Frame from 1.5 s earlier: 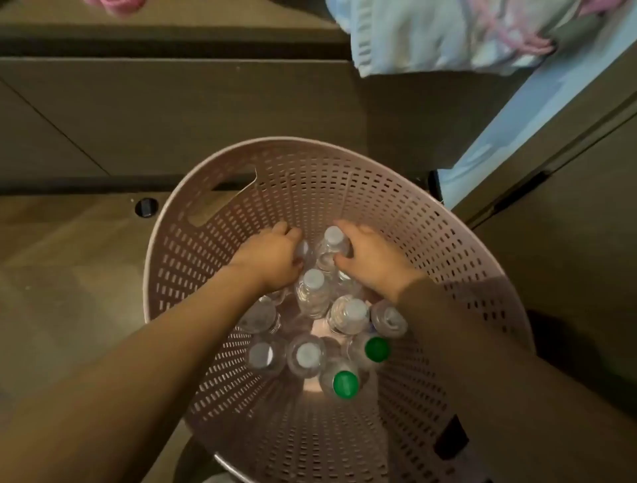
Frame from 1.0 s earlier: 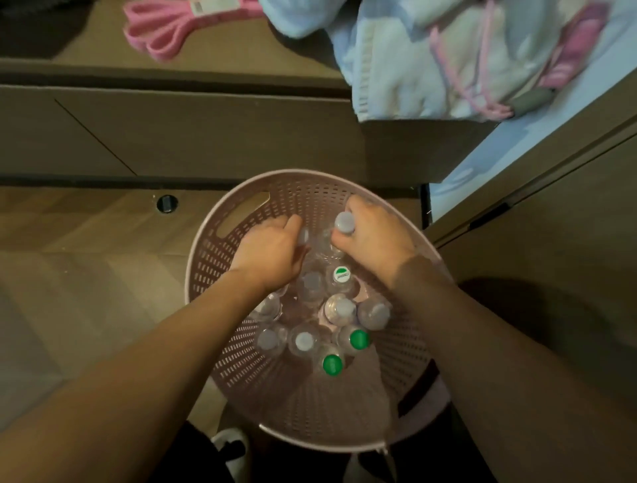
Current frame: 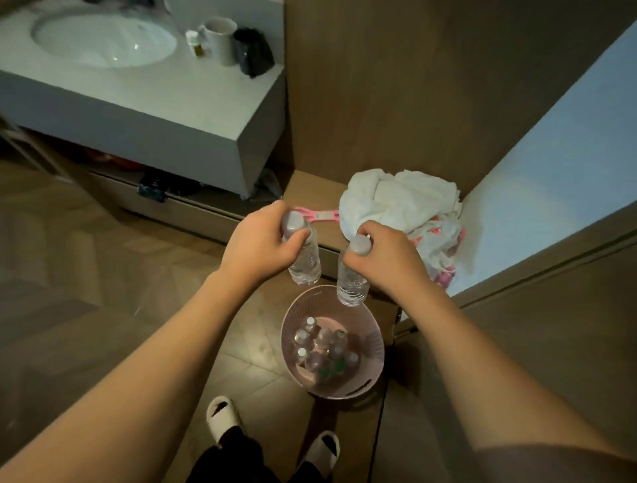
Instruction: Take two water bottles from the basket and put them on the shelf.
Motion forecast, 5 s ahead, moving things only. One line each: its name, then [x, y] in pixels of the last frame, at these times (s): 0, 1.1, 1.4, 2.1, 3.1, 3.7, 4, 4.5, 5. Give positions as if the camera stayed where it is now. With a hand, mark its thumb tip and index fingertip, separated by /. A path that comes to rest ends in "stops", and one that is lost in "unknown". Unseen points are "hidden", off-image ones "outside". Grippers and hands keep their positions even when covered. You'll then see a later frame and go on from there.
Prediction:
clear water bottle with white cap: [302, 249] outside outside outside outside outside outside outside outside
clear water bottle with white cap: [354, 273] outside outside outside outside outside outside outside outside
left hand: [310, 228]/[296, 215] outside outside outside outside outside outside outside outside
right hand: [348, 254]/[358, 249] outside outside outside outside outside outside outside outside

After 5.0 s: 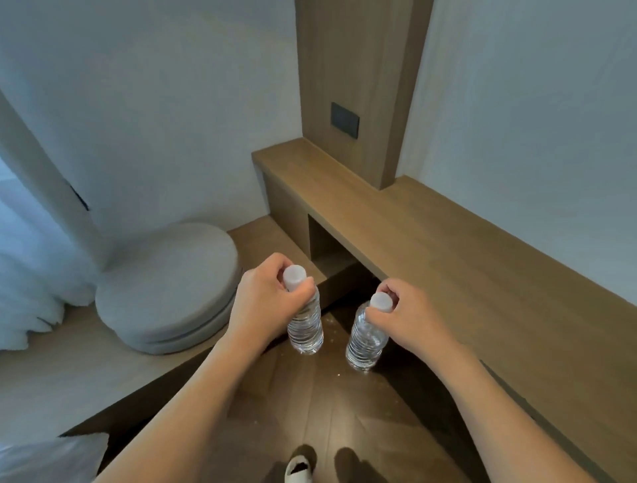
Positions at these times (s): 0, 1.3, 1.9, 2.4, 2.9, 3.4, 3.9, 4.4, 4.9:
clear water bottle with white cap: [303, 313] [381, 162] [418, 154] [424, 158] [424, 159] [424, 159] [424, 159] hidden hidden
clear water bottle with white cap: [369, 334] [411, 196] [434, 181] [437, 174] [436, 173] [436, 173] [436, 173] hidden hidden
left hand: [312, 280]/[298, 276] [391, 139]/[386, 137] [427, 132]/[423, 132] [434, 138]/[428, 138] [435, 136]/[430, 131] [435, 138]/[442, 132] [482, 186]/[497, 181] [595, 442]/outside outside
right hand: [365, 310]/[375, 303] [412, 166]/[420, 163] [437, 153]/[443, 151] [443, 146]/[447, 146] [443, 143]/[455, 141] [458, 153]/[476, 147] [485, 221]/[519, 223] outside unknown

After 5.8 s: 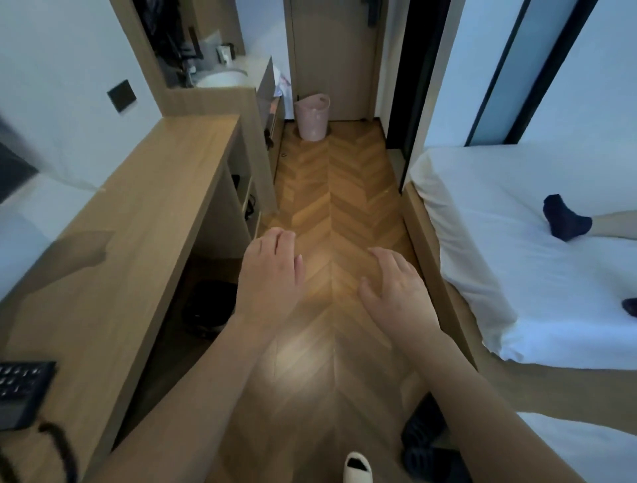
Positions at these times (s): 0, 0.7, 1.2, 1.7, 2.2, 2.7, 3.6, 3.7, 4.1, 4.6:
left hand: [297, 258]/[288, 239] [320, 135]/[314, 126] [333, 97]/[328, 91] [336, 72]/[333, 67] [332, 57]/[329, 52] [329, 41]/[326, 38] [326, 27]/[324, 25] [327, 25]/[325, 23] [323, 21]/[321, 20] [306, 32]/[303, 32]
right hand: [366, 279]/[370, 251] [357, 144]/[361, 130] [362, 103]/[365, 94] [361, 77]/[363, 70] [352, 61]/[355, 55] [349, 45]/[350, 41] [341, 28]/[343, 25] [342, 25]/[344, 22] [336, 20]/[336, 20] [317, 28]/[315, 28]

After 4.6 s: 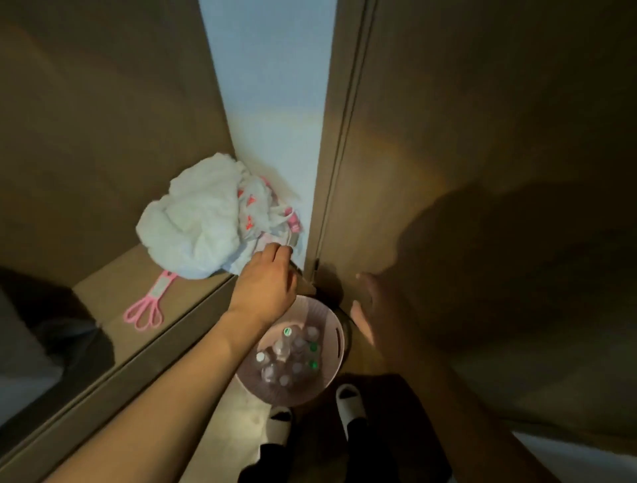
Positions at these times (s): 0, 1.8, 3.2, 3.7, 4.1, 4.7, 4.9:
clear water bottle with white cap: [282, 350] [281, 342] outside hidden hidden hidden hidden
water bottle with blue label: [312, 334] [309, 329] outside outside hidden hidden hidden
left hand: [291, 274]/[287, 258] [284, 337]/[273, 339] outside unknown
right hand: [352, 299]/[358, 270] [309, 326]/[311, 324] outside unknown

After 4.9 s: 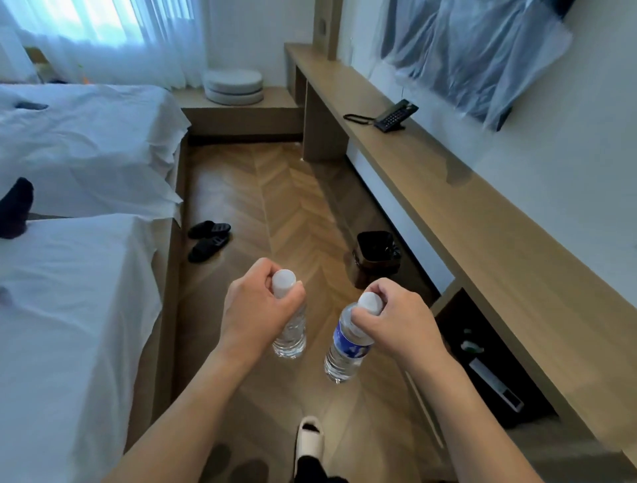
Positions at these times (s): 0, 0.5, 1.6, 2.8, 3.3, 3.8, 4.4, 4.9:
clear water bottle with white cap: [289, 317] [266, 157] [243, 49] [281, 18] [311, 17] [329, 24] [332, 37] [332, 31]
water bottle with blue label: [351, 339] [305, 164] [264, 56] [291, 26] [318, 25] [340, 31] [344, 36] [344, 36]
left hand: [301, 284]/[282, 286] [270, 143]/[259, 142] [246, 43]/[240, 42] [287, 17]/[284, 16] [317, 19]/[314, 18] [333, 25]/[331, 24] [336, 35]/[336, 37] [348, 32]/[352, 32]
right hand: [353, 310]/[363, 302] [305, 161]/[314, 160] [265, 56]/[270, 57] [296, 29]/[300, 29] [324, 29]/[326, 30] [345, 34]/[348, 35] [350, 39]/[353, 40] [350, 34]/[356, 35]

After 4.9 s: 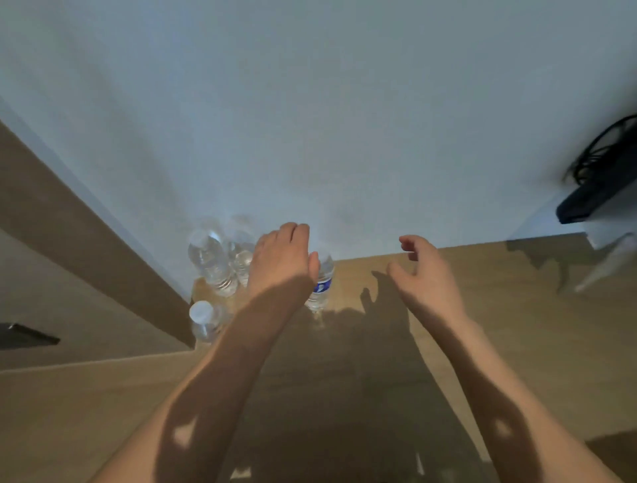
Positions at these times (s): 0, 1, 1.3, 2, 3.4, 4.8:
left hand: [310, 254]/[301, 233] outside outside outside outside outside
right hand: [390, 260]/[400, 237] outside outside unknown

